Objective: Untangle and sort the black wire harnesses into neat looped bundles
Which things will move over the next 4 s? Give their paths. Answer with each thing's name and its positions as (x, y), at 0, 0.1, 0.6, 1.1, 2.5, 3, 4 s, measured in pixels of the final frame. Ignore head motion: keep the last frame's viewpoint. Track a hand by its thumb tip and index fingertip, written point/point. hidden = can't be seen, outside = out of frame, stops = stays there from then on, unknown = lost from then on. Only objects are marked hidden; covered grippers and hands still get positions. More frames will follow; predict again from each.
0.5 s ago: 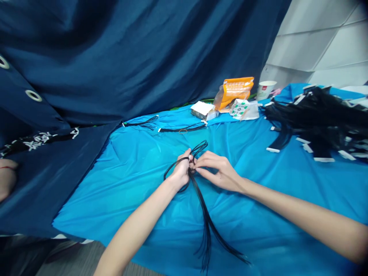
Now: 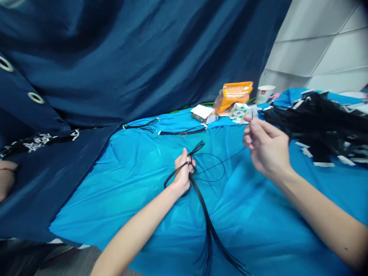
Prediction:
black wire harness with white connector: (191, 177) (192, 177) (196, 181) (196, 180) (200, 180) stops
left hand: (185, 146)/(191, 161) (185, 147)/(191, 161) (192, 149)/(195, 165) (191, 150)/(197, 163) (200, 152)/(201, 160) (201, 152)/(202, 160) (205, 155)/(206, 161)
right hand: (249, 121)/(245, 119) (246, 128)/(243, 125) (204, 167)/(198, 165) (206, 163)/(201, 161) (207, 159)/(204, 164) stops

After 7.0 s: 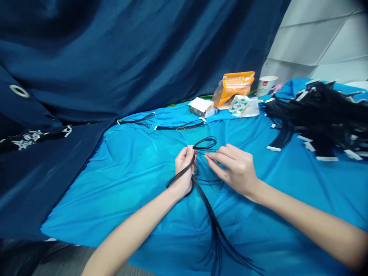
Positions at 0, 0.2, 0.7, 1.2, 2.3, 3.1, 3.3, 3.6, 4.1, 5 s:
right hand: (209, 159)/(207, 159) (209, 159)/(208, 160) (208, 159)/(208, 162) (209, 159)/(207, 158) (202, 186)/(195, 186) (241, 126)/(235, 126) (239, 130)/(236, 130) (207, 158)/(204, 162) stops

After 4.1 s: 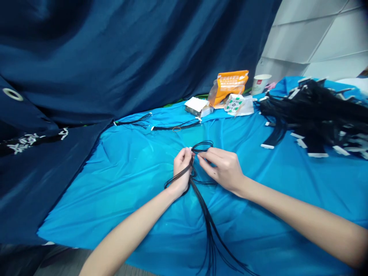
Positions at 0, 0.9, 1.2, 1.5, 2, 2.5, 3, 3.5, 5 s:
black wire harness with white connector: (191, 179) (192, 180) (192, 180) (191, 180) (192, 180) (193, 181) (192, 181) (182, 173) (187, 178)
left hand: (189, 146)/(194, 156) (190, 148)/(193, 157) (190, 148)/(192, 157) (190, 148)/(192, 157) (190, 148)/(192, 158) (192, 149)/(195, 157) (192, 148)/(194, 158) (178, 141)/(184, 151) (185, 144)/(190, 154)
right hand: (200, 157)/(199, 161) (199, 157)/(199, 162) (199, 156)/(199, 162) (199, 156)/(199, 161) (199, 156)/(199, 161) (199, 156)/(199, 160) (199, 157)/(197, 158) (193, 182)/(190, 182) (204, 155)/(200, 155)

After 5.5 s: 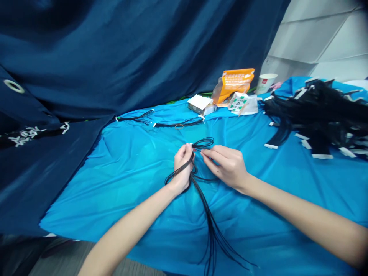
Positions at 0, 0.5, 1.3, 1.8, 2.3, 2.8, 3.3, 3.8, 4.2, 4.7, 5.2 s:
left hand: (191, 142)/(194, 153) (191, 142)/(195, 153) (199, 145)/(199, 158) (192, 142)/(196, 151) (191, 141)/(196, 151) (192, 142)/(195, 152) (191, 143)/(194, 153) (191, 144)/(194, 154) (191, 144)/(194, 154) (192, 145)/(194, 155) (197, 147)/(199, 156)
right hand: (204, 156)/(203, 158) (204, 156)/(203, 157) (204, 156)/(204, 158) (199, 183)/(190, 181) (199, 181)/(194, 181) (227, 129)/(224, 127) (209, 154)/(207, 159) (207, 155)/(207, 161) (207, 155)/(208, 161) (207, 156)/(207, 161) (205, 155)/(204, 159)

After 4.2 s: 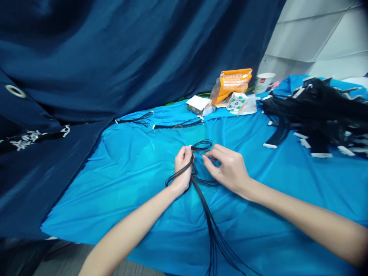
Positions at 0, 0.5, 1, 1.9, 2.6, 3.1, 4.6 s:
black wire harness with white connector: (192, 178) (192, 178) (195, 180) (184, 171) (185, 171) (187, 175) (189, 176)
left hand: (190, 145)/(192, 155) (190, 146)/(193, 156) (195, 148)/(198, 157) (177, 139)/(184, 149) (180, 140)/(186, 151) (184, 141)/(189, 152) (186, 142)/(192, 153)
right hand: (206, 156)/(206, 161) (205, 156)/(205, 162) (203, 156)/(203, 159) (194, 179)/(190, 179) (193, 174)/(188, 175) (225, 134)/(219, 129) (203, 156)/(202, 158)

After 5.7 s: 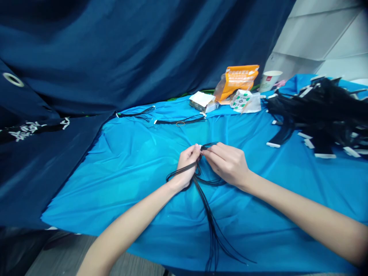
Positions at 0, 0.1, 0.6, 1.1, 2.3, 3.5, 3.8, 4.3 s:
black wire harness with white connector: (194, 177) (195, 178) (189, 169) (189, 169) (190, 172) (195, 175) stops
left hand: (202, 144)/(200, 158) (203, 144)/(200, 158) (192, 138)/(194, 150) (192, 138)/(194, 150) (190, 139)/(195, 151) (193, 141)/(197, 152) (195, 142)/(198, 153) (197, 141)/(199, 153)
right hand: (206, 154)/(204, 156) (206, 154)/(204, 156) (198, 176)/(193, 175) (199, 181)/(195, 181) (224, 144)/(212, 136) (205, 152)/(203, 153) stops

